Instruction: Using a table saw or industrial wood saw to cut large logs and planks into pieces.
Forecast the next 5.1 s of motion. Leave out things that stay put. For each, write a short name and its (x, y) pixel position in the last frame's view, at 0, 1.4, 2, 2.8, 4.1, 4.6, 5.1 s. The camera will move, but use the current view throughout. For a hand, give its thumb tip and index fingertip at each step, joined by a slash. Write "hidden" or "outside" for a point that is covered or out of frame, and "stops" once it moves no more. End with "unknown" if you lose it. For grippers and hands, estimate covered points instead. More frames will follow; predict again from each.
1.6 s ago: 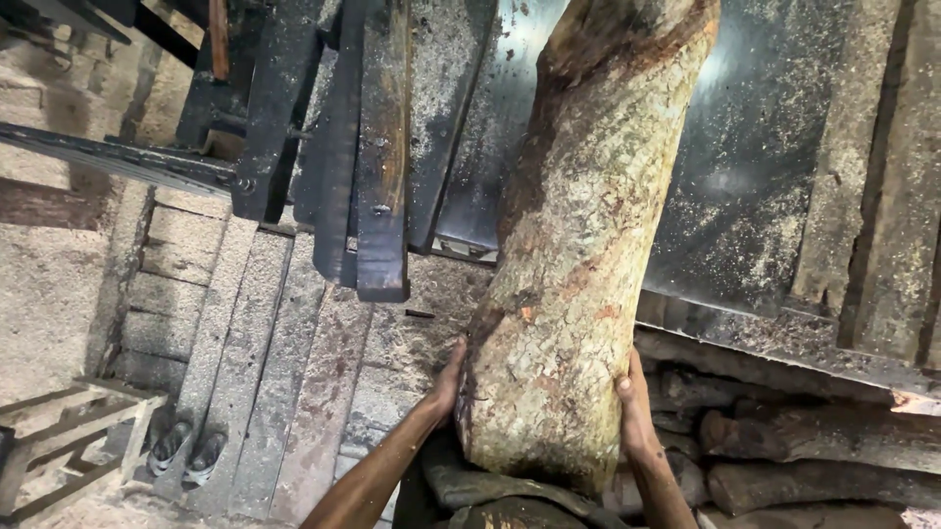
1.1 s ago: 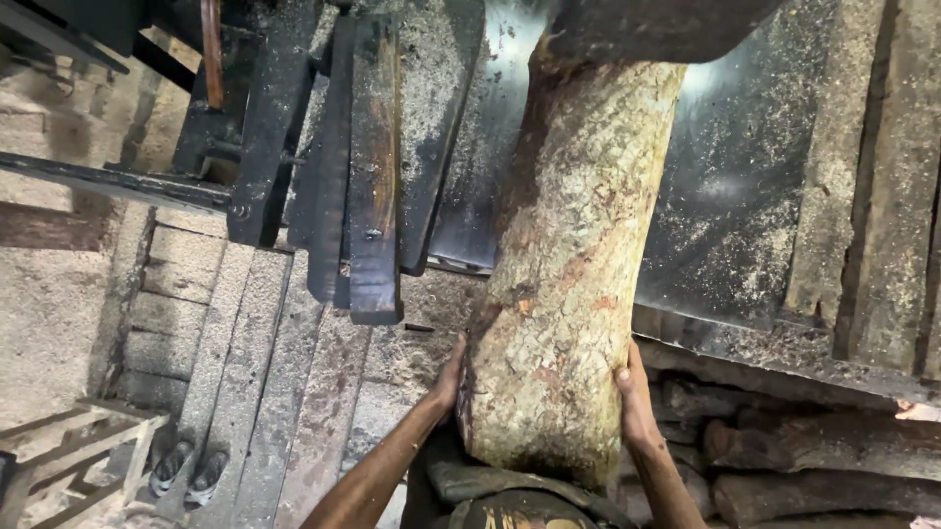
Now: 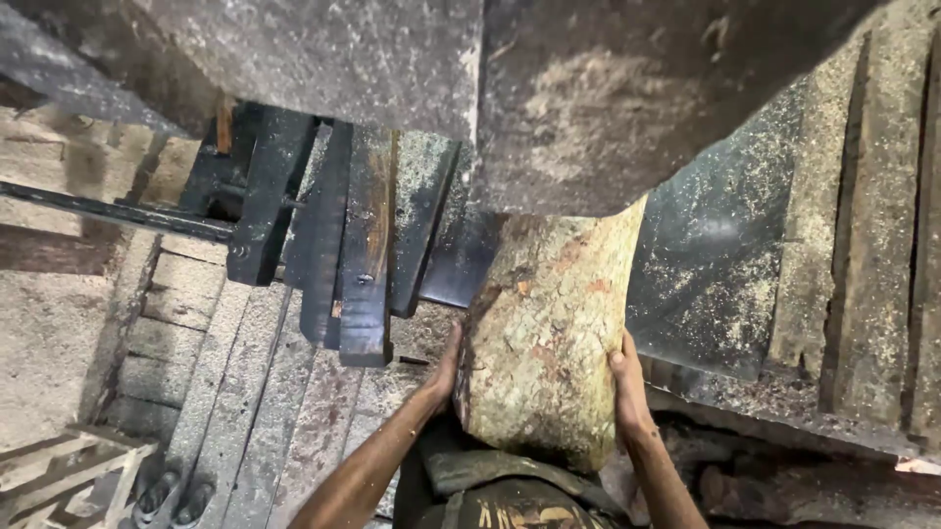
pale bark-covered log: (547, 326) (566, 357) (560, 343) (542, 247) (523, 186) (518, 175) (538, 136)
left hand: (455, 325)/(479, 331) (458, 368)/(471, 348) (466, 341)/(480, 328) (420, 380)/(424, 369) (396, 344)/(403, 334) (415, 357)/(410, 349) (415, 356)/(413, 350)
right hand: (615, 349)/(612, 321) (631, 421)/(640, 389) (634, 389)/(641, 358) (626, 316)/(612, 305) (613, 221)/(608, 213) (608, 197)/(603, 192) (627, 161)/(625, 158)

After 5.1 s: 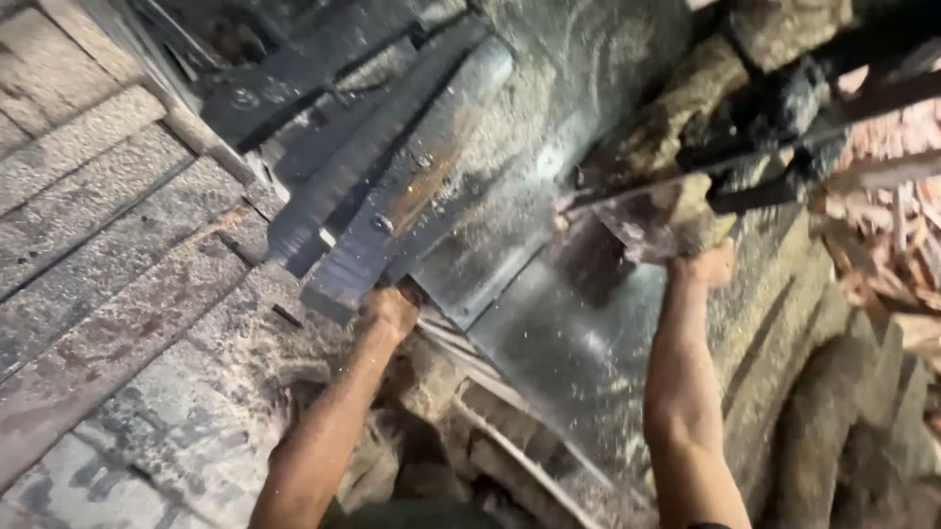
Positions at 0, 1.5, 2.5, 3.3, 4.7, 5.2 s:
pale bark-covered log: (669, 154) (854, 216) (854, 216) (646, 350) (551, 403) (572, 403)
left hand: (408, 293)/(404, 285) (516, 453)/(506, 445) (690, 478)/(645, 394) (518, 391)/(500, 368) (417, 500)/(410, 473) (447, 513)/(432, 459)
right hand: (728, 226)/(721, 221) (689, 468)/(685, 455) (825, 400)/(829, 376) (625, 489)/(579, 447) outside/(490, 512) outside/(505, 513)

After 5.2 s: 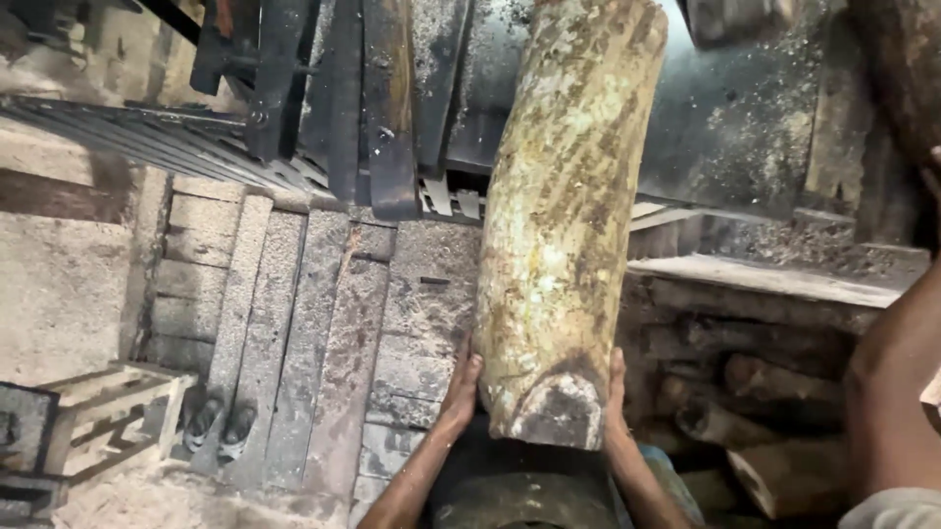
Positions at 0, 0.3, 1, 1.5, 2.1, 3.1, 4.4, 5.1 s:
pale bark-covered log: (562, 220) (558, 240) (561, 237) (564, 225) (571, 219) (572, 190) (580, 162) (587, 185)
left hand: (475, 357)/(468, 331) (465, 380)/(460, 345) (467, 374)/(463, 339) (465, 366)/(463, 328) (466, 359)/(465, 321) (476, 335)/(473, 302) (480, 300)/(527, 294) (500, 293)/(542, 279)
right hand: (620, 353)/(569, 349) (614, 378)/(563, 380) (617, 379)/(566, 377) (618, 373)/(573, 366) (622, 362)/(574, 360) (628, 332)/(579, 327) (620, 316)/(639, 290) (646, 312)/(656, 289)

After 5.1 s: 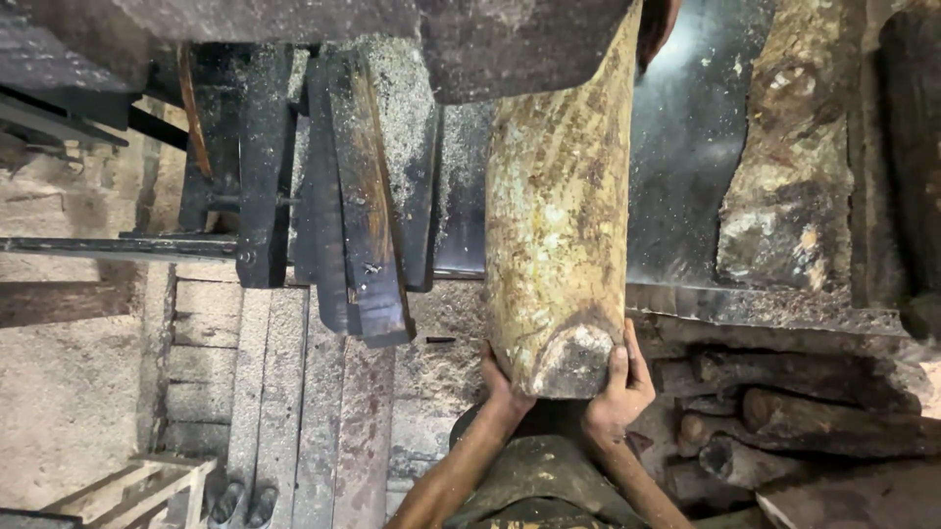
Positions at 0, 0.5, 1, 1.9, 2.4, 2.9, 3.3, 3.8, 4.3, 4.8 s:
pale bark-covered log: (559, 228) (559, 239) (561, 256) (578, 164) (571, 141) (570, 111) (568, 101) (570, 69) (563, 37) (574, 3)
left hand: (487, 335)/(527, 319) (484, 333)/(520, 319) (488, 319)/(519, 301) (492, 279)/(521, 264) (438, 275)/(446, 286) (434, 274)/(447, 272) (432, 281)/(440, 274) (446, 282)/(450, 274) (442, 280)/(451, 280) (440, 310)/(448, 299)
right hand: (620, 347)/(629, 323) (623, 334)/(630, 310) (625, 329)/(626, 306) (631, 274)/(627, 255) (624, 244)/(621, 226) (626, 195)/(618, 180) (622, 170)/(616, 155) (629, 111)/(619, 99) (620, 52)/(616, 39) (702, 5)/(684, 7)

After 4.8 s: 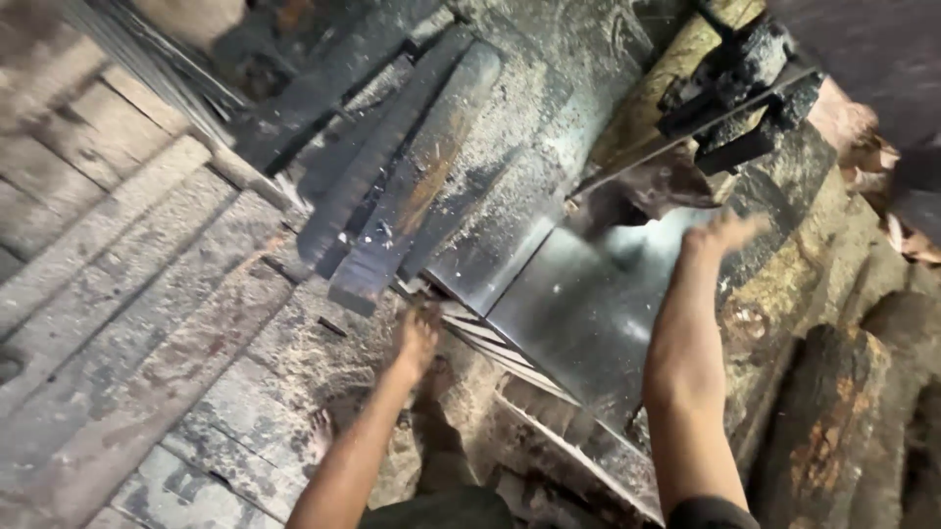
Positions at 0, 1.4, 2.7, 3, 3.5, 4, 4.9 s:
pale bark-covered log: (662, 125) (662, 125) (638, 313) (602, 336) (510, 390) (512, 363) (526, 337)
dark wooden guide board with rusty streak: (416, 176) (468, 304) (529, 231) stops
left hand: (409, 306)/(422, 301) (388, 394)/(381, 370) (530, 344)/(526, 358) (488, 367)/(506, 383) (380, 467)/(387, 486) (386, 431)/(404, 444) (400, 404)/(392, 437)
right hand: (764, 216)/(746, 206) (428, 365)/(466, 342) (650, 400)/(619, 371) (603, 439)/(579, 403) outside/(495, 488) (510, 497)/(503, 452) (516, 469)/(492, 436)

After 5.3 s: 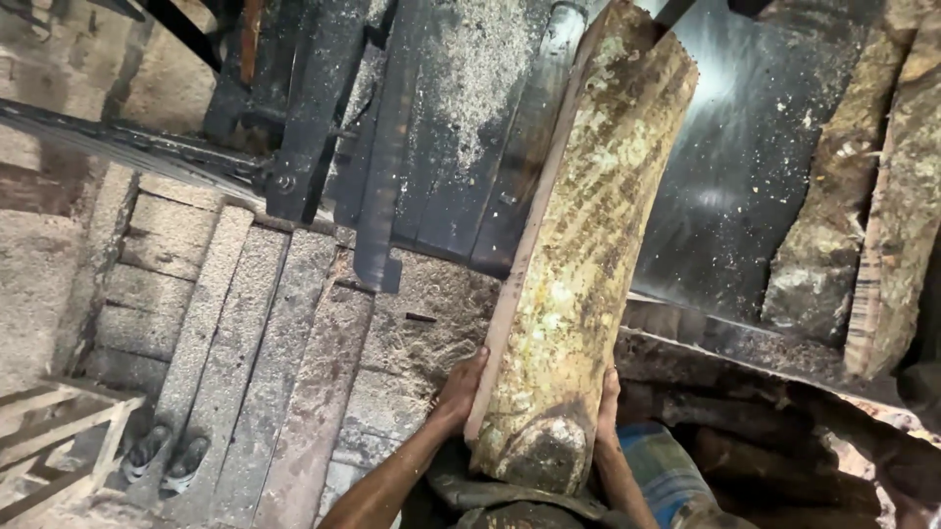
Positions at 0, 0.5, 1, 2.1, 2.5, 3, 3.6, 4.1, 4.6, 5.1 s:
pale bark-covered log: (579, 250) (576, 233) (575, 204) (591, 237) (597, 232) (599, 178) (601, 184) (598, 152) (607, 95) (595, 68)
left hand: (484, 351)/(498, 380) (488, 324)/(499, 341) (474, 313)/(502, 319) (473, 344)/(508, 336) (476, 331)/(520, 316) (489, 303)/(522, 296) (533, 268)/(523, 246) (497, 360)/(498, 339) (474, 382)/(472, 355) (479, 343)/(468, 330)
right hand: (615, 372)/(595, 346) (622, 344)/(599, 320) (582, 312)/(571, 298) (647, 395)/(631, 353) (656, 367)/(636, 325) (674, 301)/(659, 265) (673, 253)/(679, 231) (687, 193)/(699, 177) (690, 129)/(704, 117) (676, 156)/(670, 153)

